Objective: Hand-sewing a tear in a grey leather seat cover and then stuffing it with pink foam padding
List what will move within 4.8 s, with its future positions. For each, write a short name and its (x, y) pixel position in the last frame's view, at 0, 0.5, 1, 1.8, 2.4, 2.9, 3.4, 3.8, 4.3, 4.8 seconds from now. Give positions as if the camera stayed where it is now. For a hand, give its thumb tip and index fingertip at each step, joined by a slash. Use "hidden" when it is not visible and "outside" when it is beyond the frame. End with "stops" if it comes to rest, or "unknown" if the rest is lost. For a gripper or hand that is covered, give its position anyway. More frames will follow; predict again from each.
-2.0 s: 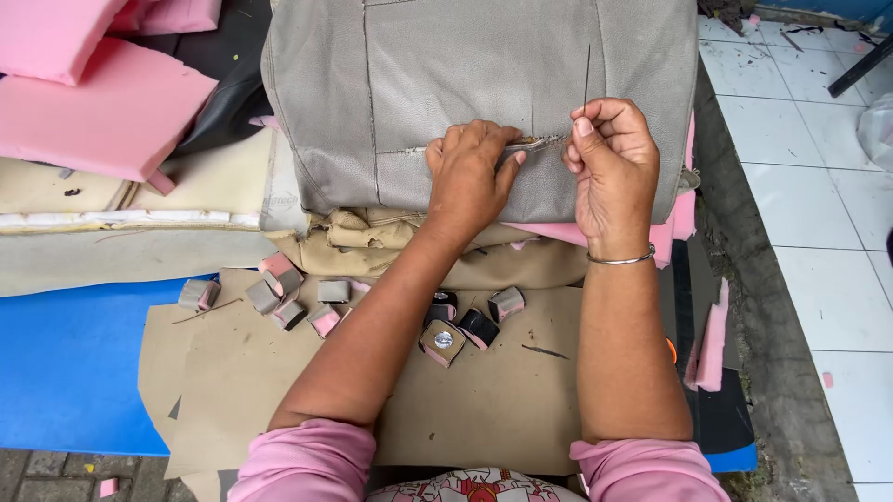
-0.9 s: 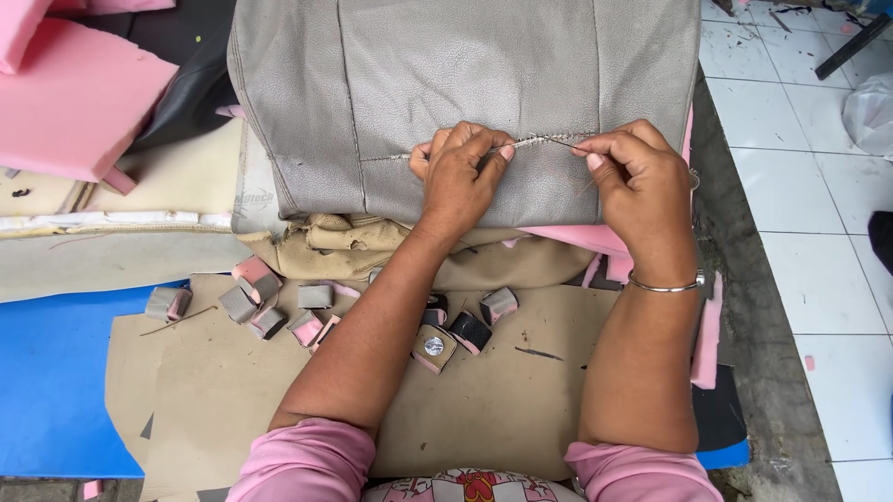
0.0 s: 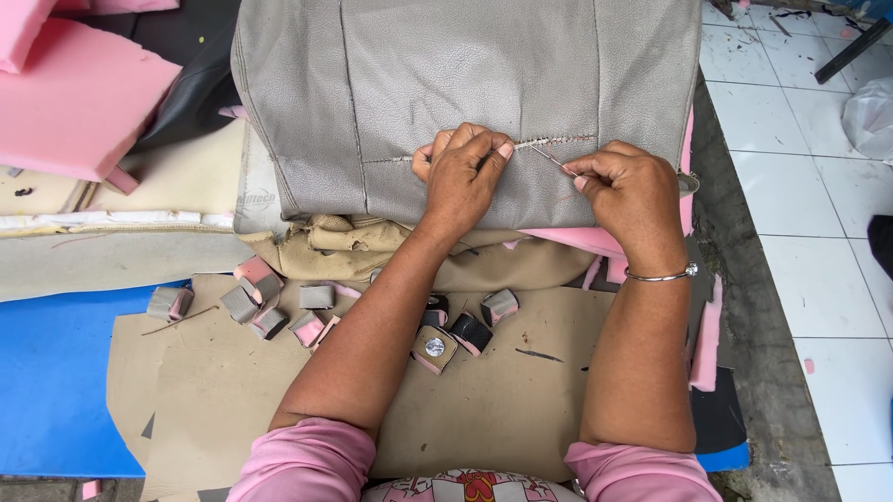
sewing needle with thread: (548, 158) (546, 159) (537, 154) (502, 135) (538, 42) (671, 95) (534, 167) (528, 163) (520, 160) (513, 155)
right hand: (577, 178)/(564, 167) (569, 178)/(562, 173) (556, 171)/(553, 166) (515, 146)/(518, 145) (540, 57)/(544, 71) (661, 115)/(673, 128) (559, 177)/(550, 174) (551, 175)/(544, 174) (545, 168)/(538, 171) (535, 162)/(546, 135)

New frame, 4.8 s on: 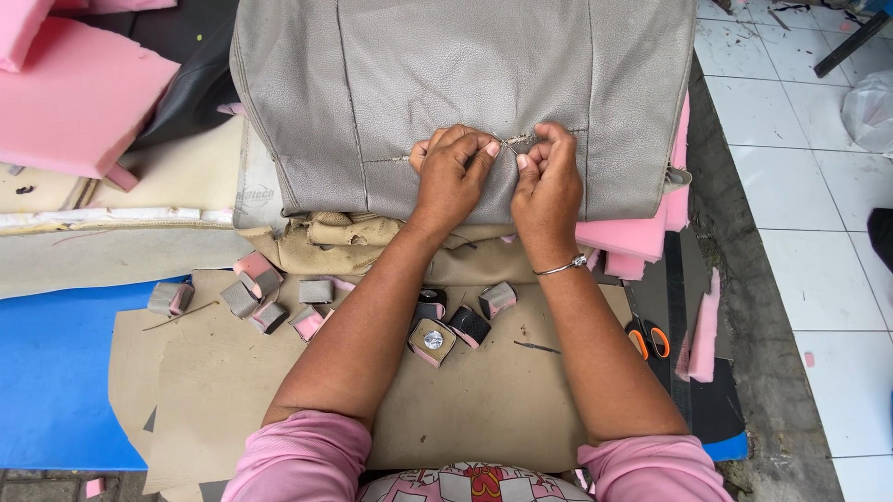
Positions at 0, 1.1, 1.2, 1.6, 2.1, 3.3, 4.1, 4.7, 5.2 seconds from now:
sewing needle with thread: (509, 148) (491, 108) (495, 101) (511, 104) (527, 87) (513, 116) (502, 159) (484, 147) (477, 142)
left hand: (497, 145)/(497, 149) (492, 149)/(496, 151) (494, 149)/(497, 150) (464, 159)/(471, 137) (468, 129)/(468, 113) (484, 151)/(484, 150) (482, 148)/(483, 154) (479, 152)/(479, 152) (479, 158)/(480, 154)
right hand: (531, 154)/(541, 127) (491, 119)/(497, 114) (492, 105)/(497, 110) (508, 128)/(498, 106) (517, 103)/(511, 97) (536, 137)/(508, 115) (525, 172)/(520, 170) (505, 161)/(502, 159) (490, 144)/(492, 135)

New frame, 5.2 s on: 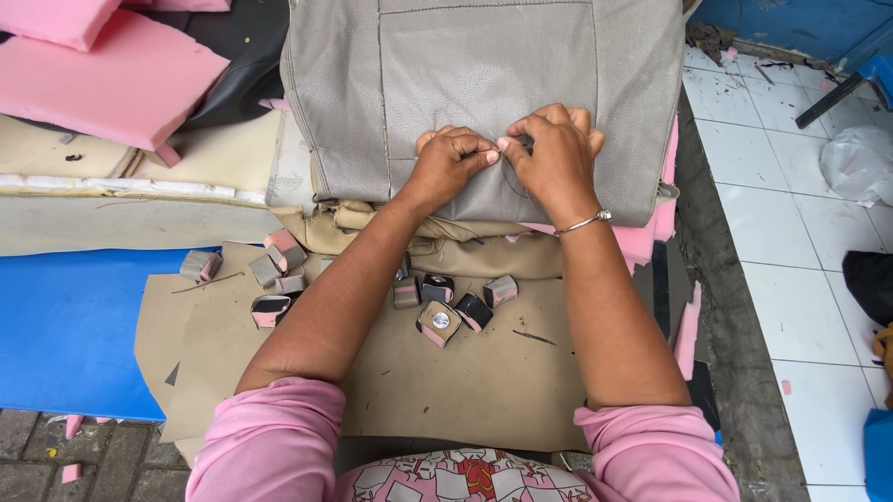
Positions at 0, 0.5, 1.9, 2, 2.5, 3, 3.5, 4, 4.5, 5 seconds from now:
sewing needle with thread: (497, 142) (488, 120) (520, 173) (515, 177) (503, 163) (499, 159) (495, 157) (516, 135) (489, 81) (504, 31)
right hand: (508, 145)/(510, 138) (491, 124)/(489, 125) (527, 175)/(526, 174) (521, 180)/(520, 180) (518, 175)/(517, 175) (513, 167)/(513, 171) (514, 177)/(523, 153) (523, 133)/(524, 135) (482, 100)/(483, 110) (508, 47)/(508, 65)

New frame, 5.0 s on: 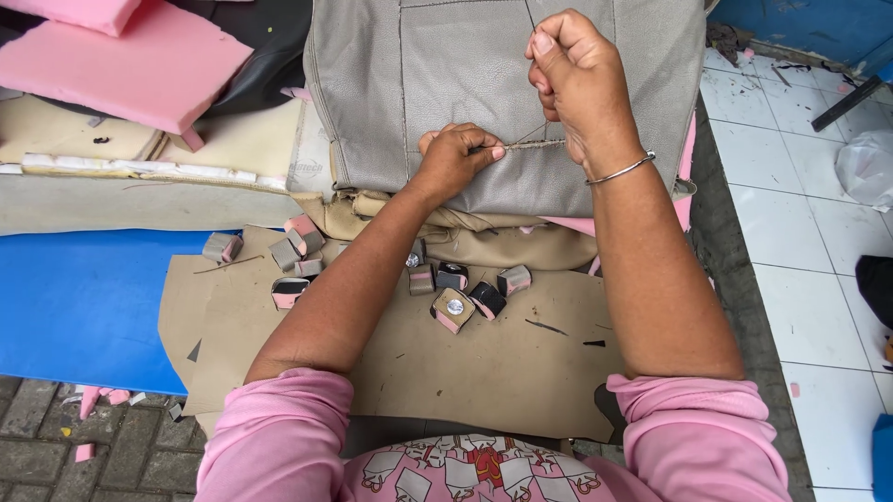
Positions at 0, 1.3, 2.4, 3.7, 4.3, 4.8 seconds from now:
sewing needle with thread: (532, 20) (504, 154) (507, 101) (502, 163) (499, 160) (478, 139)
left hand: (504, 150)/(504, 151) (489, 150)/(489, 151) (488, 155)/(490, 153) (484, 153)/(482, 153) stops
right hand: (535, 35)/(534, 54) (525, 165)/(518, 167) (504, 110)/(509, 116) (523, 179)/(520, 176) (521, 176)/(519, 175) (497, 160)/(508, 148)

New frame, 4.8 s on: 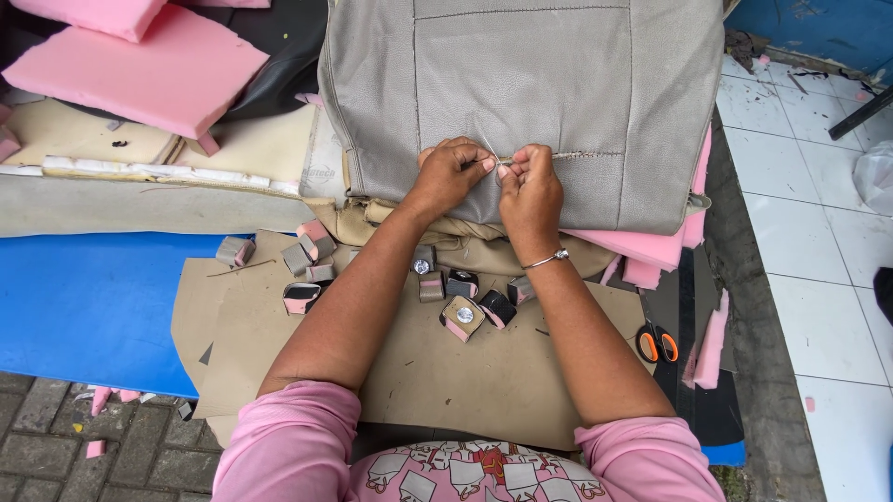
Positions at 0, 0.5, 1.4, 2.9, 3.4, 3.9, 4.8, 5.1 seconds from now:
sewing needle with thread: (490, 146) (492, 146) (531, 57) (617, 162) (614, 163) (612, 160) (586, 142) (576, 144)
left hand: (494, 165)/(493, 164) (492, 164)/(491, 164) (495, 174)/(495, 165) (568, 167)/(566, 149) (565, 154)/(561, 151) (565, 156)/(560, 155) (565, 164)/(560, 161) (564, 166)/(559, 162)
right hand: (508, 167)/(519, 156) (494, 148)/(499, 146) (529, 66)/(533, 78) (624, 173)/(624, 161) (633, 181)/(629, 175) (629, 173)/(624, 171) (595, 152)/(602, 130) (580, 149)/(587, 133)

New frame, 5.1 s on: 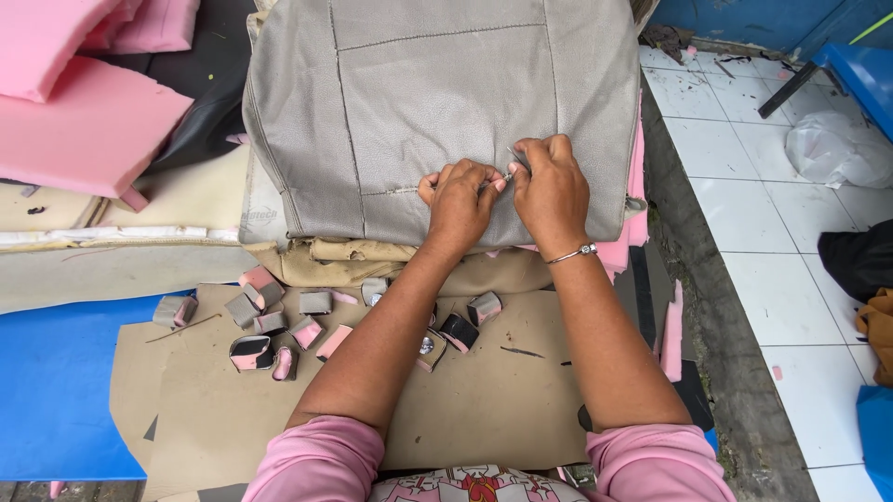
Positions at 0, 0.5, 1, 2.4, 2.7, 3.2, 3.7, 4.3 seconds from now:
sewing needle with thread: (509, 163) (493, 135) (543, 107) (586, 151) (591, 163) (575, 171) (526, 178) (515, 201)
left hand: (502, 185)/(497, 181) (492, 189)/(489, 184) (500, 186)/(495, 182) (325, 150)/(280, 149) (320, 127)/(276, 107) (511, 213)/(508, 153) (519, 234)/(522, 173) (518, 235)/(523, 169)
right hand: (514, 167)/(518, 152) (498, 140)/(499, 140) (540, 105)/(545, 107) (570, 148)/(554, 138) (576, 161)/(563, 151) (544, 185)/(546, 157) (528, 182)/(522, 171) (520, 200)/(516, 193)

